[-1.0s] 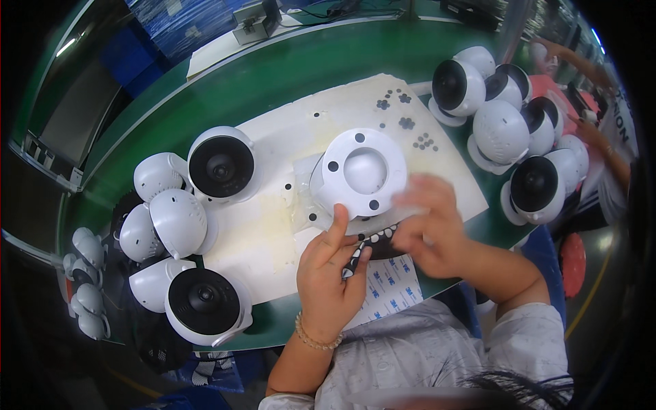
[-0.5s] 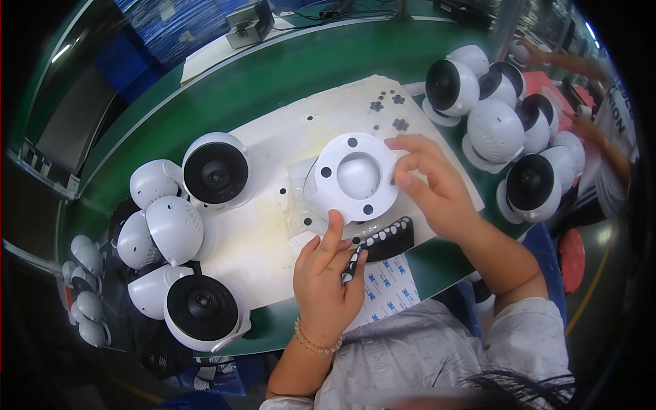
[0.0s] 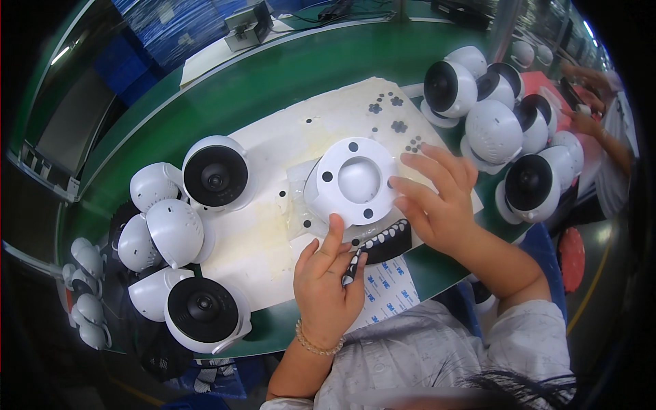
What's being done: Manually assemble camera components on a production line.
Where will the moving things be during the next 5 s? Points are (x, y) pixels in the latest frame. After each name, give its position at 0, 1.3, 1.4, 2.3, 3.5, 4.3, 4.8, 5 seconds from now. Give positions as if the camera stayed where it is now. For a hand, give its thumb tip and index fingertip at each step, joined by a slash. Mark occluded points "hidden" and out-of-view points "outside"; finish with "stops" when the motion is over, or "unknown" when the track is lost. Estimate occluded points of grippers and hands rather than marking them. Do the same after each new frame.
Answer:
white dome camera: (355, 182) (394, 50) stops
white dome camera: (217, 173) (202, 169) (207, 173) (349, 183) stops
black strip of adhesive rubber pads: (379, 246) (394, 254) (395, 255) (360, 258) (351, 259) (353, 260) (381, 257) (386, 245)
small black rubber pad: hidden hidden hidden hidden hidden hidden (384, 136) (334, 102)
left hand: (359, 259)/(352, 256) (373, 283)/(384, 247) (373, 282)/(385, 247) (353, 269)/(346, 264) (335, 263)/(334, 272) (350, 266)/(345, 270) (367, 270)/(361, 259) (363, 270)/(371, 252)
right hand: (404, 198)/(400, 182) (254, 199)/(247, 188) (248, 194)/(241, 182) (392, 256)/(383, 221) (413, 247)/(411, 247) (386, 265)/(377, 257) (394, 196)/(391, 133) (356, 149)/(344, 79)

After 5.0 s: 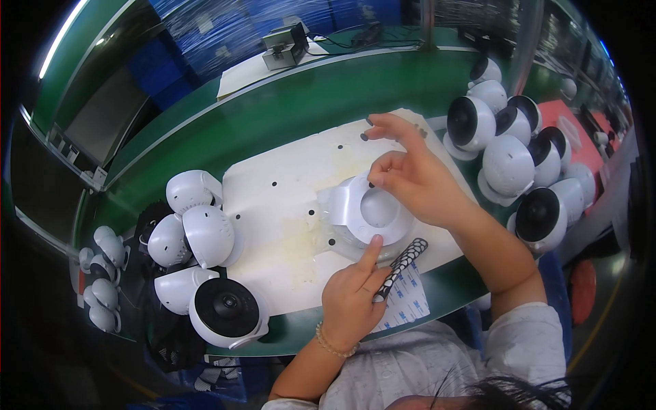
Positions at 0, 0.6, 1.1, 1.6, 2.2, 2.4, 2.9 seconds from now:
small black rubber pad: (364, 136) (355, 140) (362, 184) (366, 228) stops
left hand: (377, 287)/(386, 271) (385, 280)/(384, 272) (381, 282)/(382, 271) (376, 285)/(381, 271) (376, 284)/(382, 269) (381, 280)/(384, 268) (387, 277)/(383, 269)
right hand: (380, 180)/(374, 117) (375, 176)/(363, 122) (386, 216)/(376, 185) (378, 224)/(367, 197) (385, 241)/(369, 227) (396, 228)/(383, 207) (401, 174)/(396, 178)

